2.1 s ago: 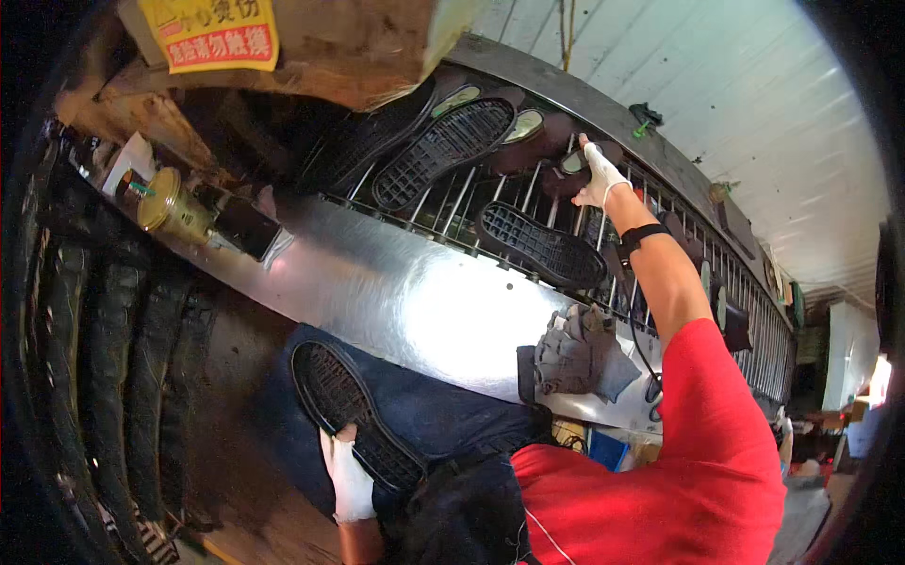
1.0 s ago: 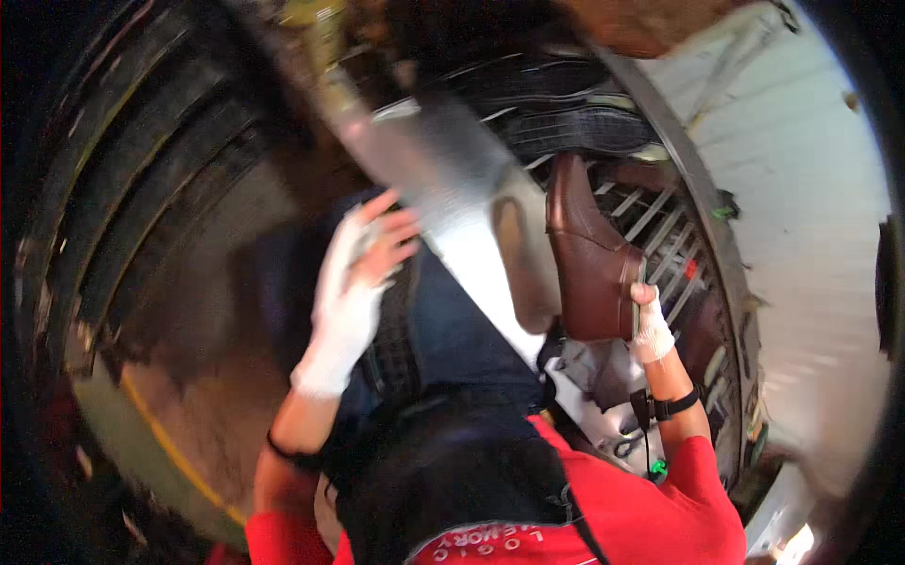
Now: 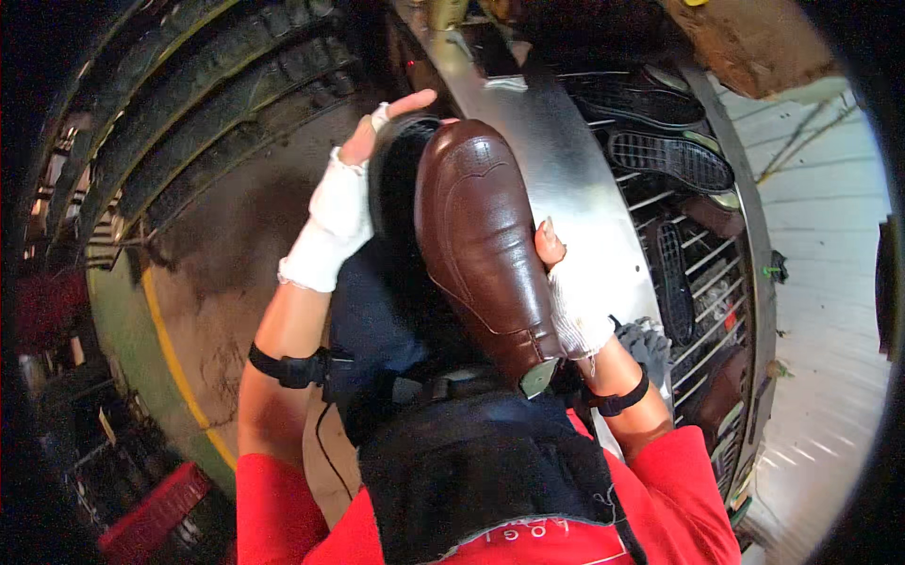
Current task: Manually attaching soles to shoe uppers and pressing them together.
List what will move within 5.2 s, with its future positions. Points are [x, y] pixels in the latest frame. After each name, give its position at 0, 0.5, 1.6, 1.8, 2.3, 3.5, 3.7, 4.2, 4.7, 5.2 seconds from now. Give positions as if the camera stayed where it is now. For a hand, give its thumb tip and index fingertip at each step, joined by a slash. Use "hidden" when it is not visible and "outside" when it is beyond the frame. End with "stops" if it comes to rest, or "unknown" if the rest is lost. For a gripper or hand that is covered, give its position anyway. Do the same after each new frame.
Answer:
brown leather ankle boot: [488, 247] [459, 268] [409, 332] [435, 316] [531, 331] [473, 217] [436, 234] [426, 208] [423, 173] [439, 207]
black rubber sole: [400, 177] [388, 192] [407, 231] [450, 224] [471, 254] [437, 260] [437, 256] [449, 322] [438, 230] [444, 282]
left hand: [371, 115]/[435, 99] [354, 122]/[441, 117] [320, 302]/[345, 179] [361, 285]/[391, 190] [546, 322]/[506, 154] [415, 298]/[439, 264] [407, 234]/[400, 174] [431, 328]/[426, 270] [430, 215]/[413, 176] [440, 323]/[423, 166]
right hand: [548, 217]/[497, 234] [510, 236]/[465, 273] [473, 308]/[457, 244] [517, 301]/[491, 246] [538, 313]/[517, 191] [474, 212]/[470, 173] [460, 196]/[457, 161] [484, 318]/[480, 268] [448, 217]/[445, 169] [505, 236]/[465, 202]

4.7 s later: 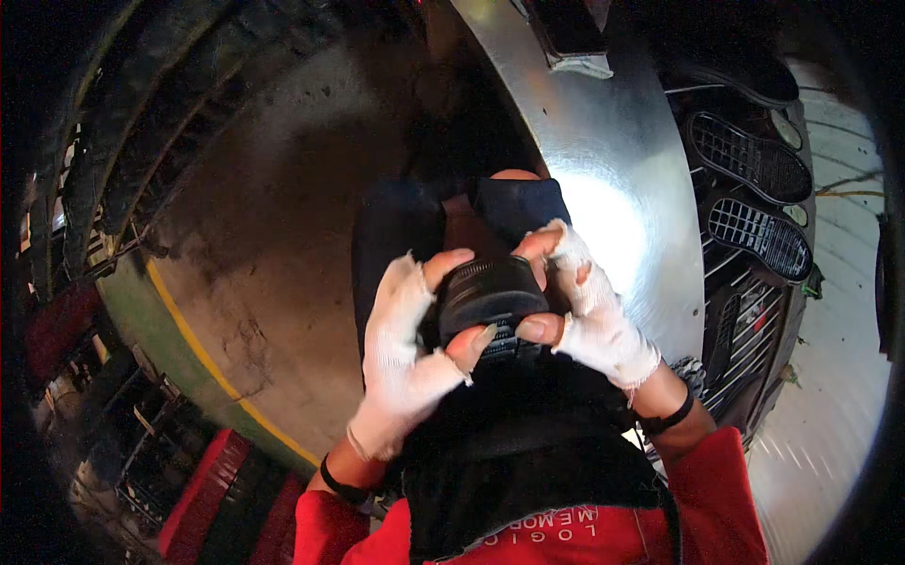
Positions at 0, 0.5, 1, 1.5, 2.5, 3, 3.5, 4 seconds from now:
brown leather ankle boot: [478, 247] [533, 439] [799, 365] [746, 402] stops
black rubber sole: [495, 308] [521, 459] [785, 314] hidden hidden hidden hidden hidden
black rubber sole: [759, 237] [759, 237] [759, 237] [759, 237] [523, 338] [533, 340] [510, 396] [475, 314]
brown leather ankle boot: [781, 284] [781, 284] [781, 284] [781, 284] [770, 274] [772, 317] [635, 368] [580, 392]
left hand: [494, 335]/[466, 263] [513, 504]/[501, 342] [514, 394]/[552, 355] [418, 338]/[420, 296] [483, 312]/[471, 266] [473, 308]/[458, 260] [621, 323]/[574, 178] [524, 249]/[502, 191]
right hand: [517, 333]/[511, 245] [597, 445]/[549, 351] [799, 366]/[794, 359] [724, 362]/[756, 343] [780, 283]/[772, 282] [783, 332]/[772, 307] [665, 453]/[669, 339] [631, 394]/[593, 366]

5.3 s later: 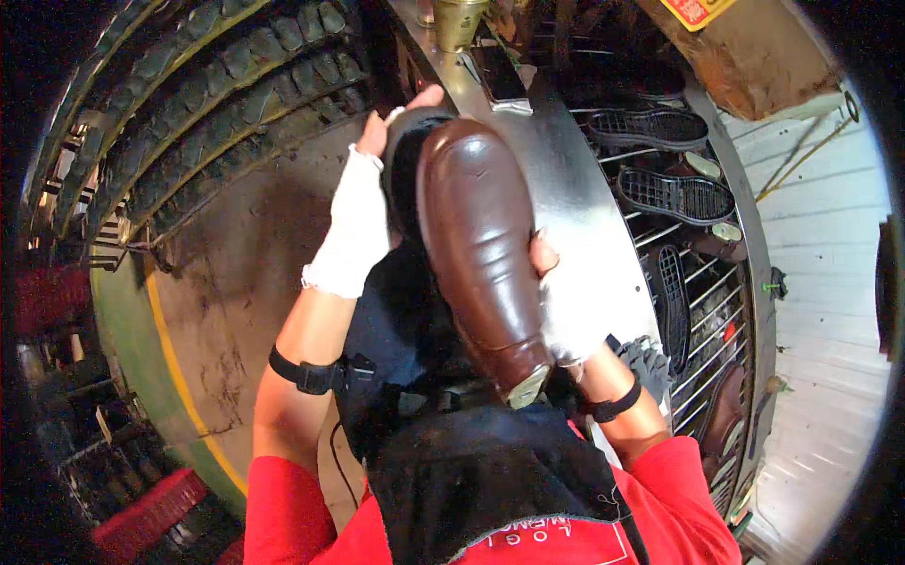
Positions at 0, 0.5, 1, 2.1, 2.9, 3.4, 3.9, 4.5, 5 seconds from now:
black rubber sole: [404, 177] [412, 169] [394, 178] [475, 241] [471, 236] [456, 270] [479, 321] [466, 275] [464, 293]
brown leather ankle boot: [481, 251] [471, 260] [398, 282] [531, 335] [532, 271] [480, 245] [438, 217] [433, 176] [434, 195]
left hand: [369, 108]/[439, 94] [371, 117]/[455, 106] [322, 276]/[318, 141] [568, 303]/[523, 153] [536, 338]/[452, 221] [434, 335]/[468, 328] [453, 329]/[449, 264] [444, 235]/[427, 192] [377, 251]/[391, 165]
right hand: [555, 234]/[481, 247] [528, 232]/[472, 257] [455, 263]/[433, 295] [555, 318]/[511, 184] [581, 341]/[571, 279] [483, 233]/[482, 193] [492, 303]/[490, 265] [470, 223]/[474, 194] [462, 270]/[443, 192]

